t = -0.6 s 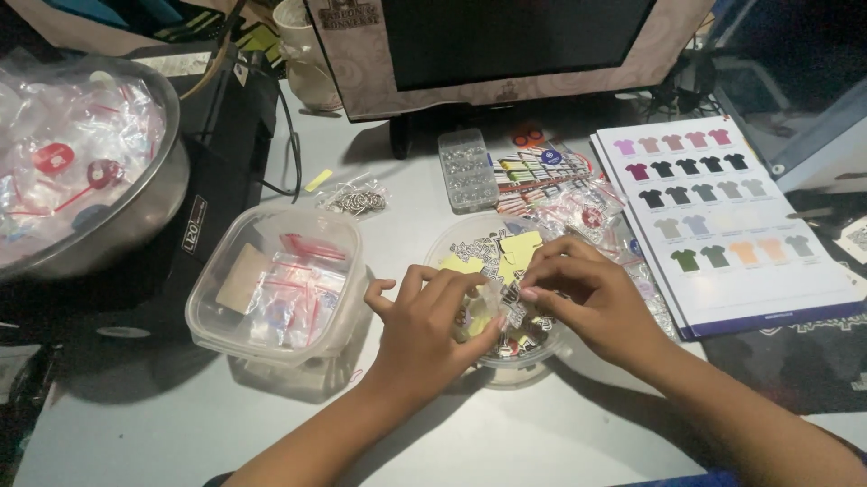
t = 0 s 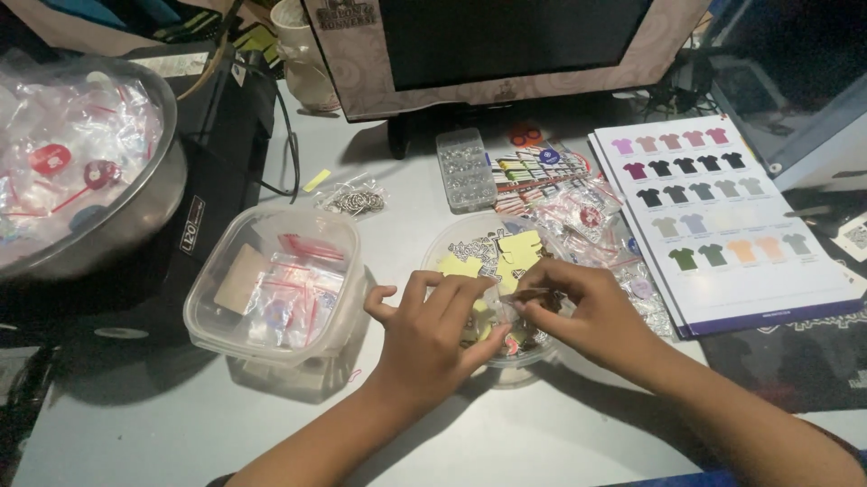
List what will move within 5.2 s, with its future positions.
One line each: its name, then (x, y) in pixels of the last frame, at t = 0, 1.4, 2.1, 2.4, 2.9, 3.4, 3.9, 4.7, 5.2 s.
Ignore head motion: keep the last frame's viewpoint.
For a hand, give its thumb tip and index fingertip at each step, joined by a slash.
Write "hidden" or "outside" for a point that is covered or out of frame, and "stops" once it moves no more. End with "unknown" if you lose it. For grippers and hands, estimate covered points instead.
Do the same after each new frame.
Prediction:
small clear zip bag: (489, 314) (526, 346) (523, 346) (530, 344) (524, 336) (476, 295) (467, 291) (457, 283) (473, 285)
left hand: (503, 324)/(489, 284) (540, 345)/(530, 318) (531, 344)/(526, 314) (536, 353)/(537, 317) (538, 346)/(530, 307) (498, 308)/(483, 261) (495, 306)/(477, 258) (482, 305)/(461, 255) (493, 310)/(476, 266)
right hand: (517, 309)/(515, 302) (507, 343)/(535, 332) (520, 332)/(522, 324) (504, 337)/(521, 336) (513, 334)/(526, 328) (514, 314)/(517, 291) (501, 324)/(517, 313) (517, 267)/(512, 246) (529, 256)/(524, 252)

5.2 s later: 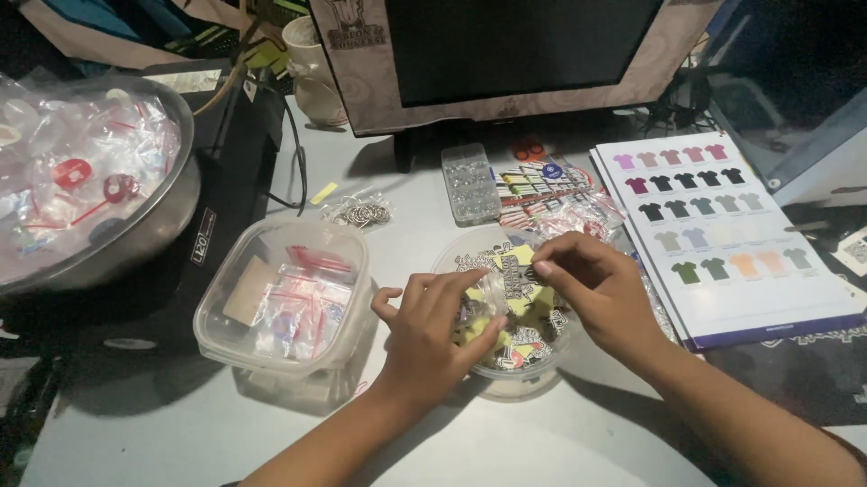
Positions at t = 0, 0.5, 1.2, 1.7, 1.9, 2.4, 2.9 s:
small clear zip bag: (481, 298) (479, 300) (487, 306) (495, 311) (500, 317) (500, 327) (500, 306)
black-and-white printed sticker: (519, 280) (497, 293) (496, 301) hidden hidden hidden hidden
left hand: (502, 323)/(485, 279) (502, 317)/(479, 274) (505, 314)/(486, 276) (513, 317)/(492, 279) (517, 325)/(499, 286) (527, 335)/(509, 293) (497, 320)/(476, 260)
right hand: (537, 270)/(532, 266) (514, 300)/(508, 274) (512, 311)/(509, 283) (511, 298)/(505, 294) (511, 306)/(523, 296) (512, 317)/(499, 319) (508, 304)/(513, 307)

